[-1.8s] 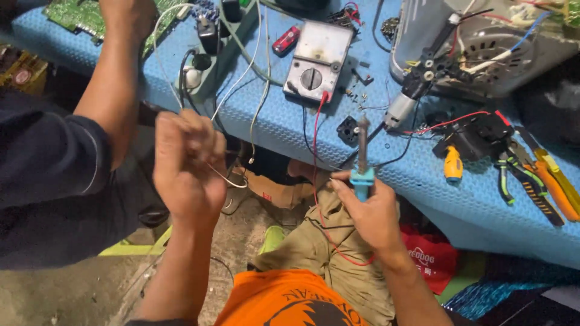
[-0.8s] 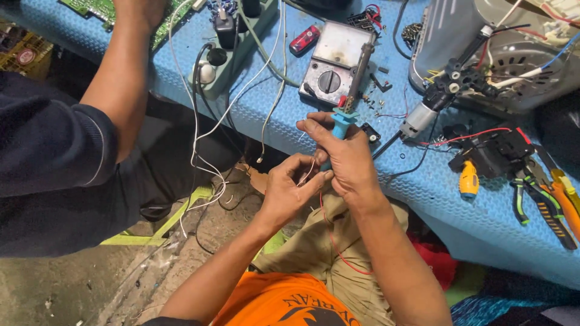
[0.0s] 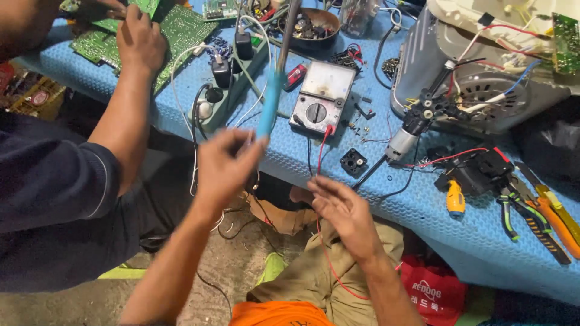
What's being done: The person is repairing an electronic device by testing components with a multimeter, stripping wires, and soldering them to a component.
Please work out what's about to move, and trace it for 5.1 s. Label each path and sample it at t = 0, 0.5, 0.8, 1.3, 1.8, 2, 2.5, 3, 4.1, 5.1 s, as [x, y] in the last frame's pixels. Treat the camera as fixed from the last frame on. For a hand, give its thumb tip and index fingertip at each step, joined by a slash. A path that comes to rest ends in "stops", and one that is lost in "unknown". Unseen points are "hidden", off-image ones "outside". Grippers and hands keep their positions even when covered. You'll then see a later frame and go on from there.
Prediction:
soldering iron with light blue handle: [275, 81] [305, 8] [305, 26] [303, 26] hidden hidden hidden hidden hidden hidden
short white wire: [314, 183] [335, 218] [343, 231] [370, 230] [418, 230] [424, 232] [391, 229] stops
left hand: [269, 141]/[261, 139] [295, 36]/[281, 48] [293, 48]/[283, 51] [298, 44]/[279, 50] [288, 54]/[276, 70] [320, 132]/[319, 141] [393, 230]/[393, 219] [394, 223]/[396, 222] [392, 233]/[393, 233] [399, 237]/[400, 236]
right hand: [313, 206]/[316, 179] [337, 240]/[333, 225] [344, 249]/[341, 234] [369, 248]/[368, 233] [422, 234]/[426, 227] [425, 237]/[433, 222] [404, 238]/[415, 222] [409, 231]/[422, 220] [410, 235]/[409, 237] [406, 238]/[405, 239]

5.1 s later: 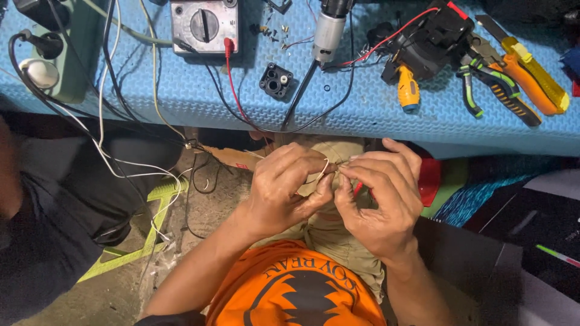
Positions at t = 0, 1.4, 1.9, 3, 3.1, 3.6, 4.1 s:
short white wire: [327, 164] [318, 195] [209, 181] [307, 222] [308, 222] [304, 191] [279, 194]
left hand: [333, 173]/[333, 171] [316, 201]/[315, 196] [173, 136]/[195, 159] [338, 298]/[316, 286] [338, 291]/[314, 281] [317, 236]/[309, 237] [325, 240]/[311, 241]
right hand: [343, 170]/[341, 172] [326, 201]/[325, 199] [341, 182]/[339, 180] [312, 221]/[306, 224] [314, 220]/[311, 225] [315, 187]/[313, 186] [291, 196]/[287, 195]

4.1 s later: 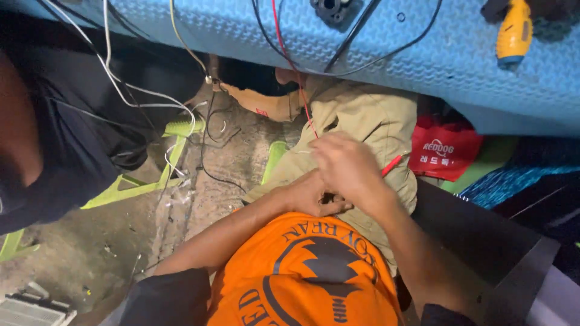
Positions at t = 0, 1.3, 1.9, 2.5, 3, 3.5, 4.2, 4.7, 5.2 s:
short white wire: [306, 151] [420, 87] [444, 49] [455, 77] [450, 94] [449, 96] [444, 105] [432, 107] [426, 103]
left hand: [350, 207]/[334, 206] [393, 24]/outside outside/[392, 9] [500, 28]/[438, 48] [499, 65]/[437, 77] [490, 62]/[428, 75] [454, 96]/[397, 83] [442, 94]/[382, 89] [435, 93]/[386, 109]
right hand: [319, 155]/[316, 153] [419, 32]/[415, 40] [461, 55]/[453, 59] [434, 95]/[414, 97] [434, 101]/[454, 59] [437, 99]/[455, 105] [416, 109]/[450, 108] [433, 115]/[430, 103] [426, 104]/[462, 112]

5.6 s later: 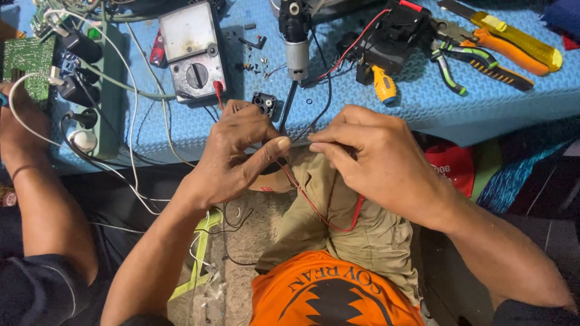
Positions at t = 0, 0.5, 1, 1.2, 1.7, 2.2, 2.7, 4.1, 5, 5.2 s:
short white wire: [306, 145] [320, 141] [340, 163] [335, 168] [322, 157] hidden hidden hidden hidden hidden
square black plastic pump part with white valve: [265, 104] [265, 104] [265, 104] [261, 105] [256, 132] [277, 139] [278, 140] [275, 137] [279, 147] [275, 147]
left hand: [287, 143]/[280, 158] [255, 119]/[257, 131] [278, 108]/[249, 86] [279, 107]/[254, 85] [286, 135]/[269, 96] [274, 131]/[298, 98] [290, 136]/[303, 93] [295, 132]/[307, 109] [295, 140]/[297, 111] [290, 144]/[297, 115]
right hand: [314, 147]/[310, 137] [322, 144]/[321, 139] [331, 139]/[329, 135] [325, 138]/[323, 134] [316, 129]/[311, 126] [318, 113]/[300, 126] [330, 103]/[303, 121] [317, 95]/[299, 115] [328, 103]/[299, 119] [332, 102]/[302, 122]

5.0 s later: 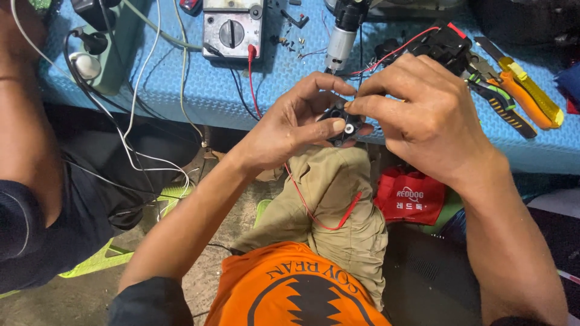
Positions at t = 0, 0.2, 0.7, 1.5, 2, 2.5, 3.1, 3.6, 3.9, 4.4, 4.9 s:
square black plastic pump part with white valve: [342, 124] [339, 122] [339, 121] [337, 125] [336, 132] [333, 139] [335, 142] [335, 145] stops
left hand: [342, 124]/[350, 96] [337, 126]/[349, 100] [336, 127]/[349, 100] [333, 130]/[349, 98] [333, 133]/[337, 114] [329, 149]/[338, 113] [330, 148]/[342, 113] [326, 153]/[341, 120] [327, 152]/[340, 116] [336, 155]/[340, 120] [334, 150]/[342, 119]
right hand: [383, 96]/[352, 104] [387, 96]/[353, 108] [378, 95]/[352, 107] [394, 109]/[373, 111] [363, 127]/[351, 130] [356, 131]/[353, 134] [360, 139]/[355, 141] [358, 141]/[353, 144] [355, 142]/[350, 146] [357, 139]/[347, 146] [363, 134]/[349, 142]

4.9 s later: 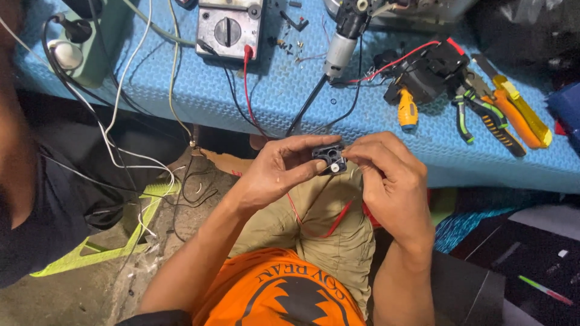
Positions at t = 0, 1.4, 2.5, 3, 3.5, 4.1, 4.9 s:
square black plastic pump part with white valve: [330, 159] [321, 156] [314, 146] [312, 145] [313, 144] [309, 145] [317, 151]
left hand: [329, 162]/[340, 131] [321, 173]/[322, 139] [322, 157]/[312, 125] [322, 155]/[308, 124] [323, 154]/[308, 125] [316, 153]/[304, 125] [321, 157]/[317, 132]
right hand: [360, 147]/[345, 155] [357, 150]/[332, 158] [331, 160]/[333, 156] [328, 155]/[326, 154] [329, 156]/[329, 156] [328, 157]/[329, 156] [349, 155]/[337, 156]

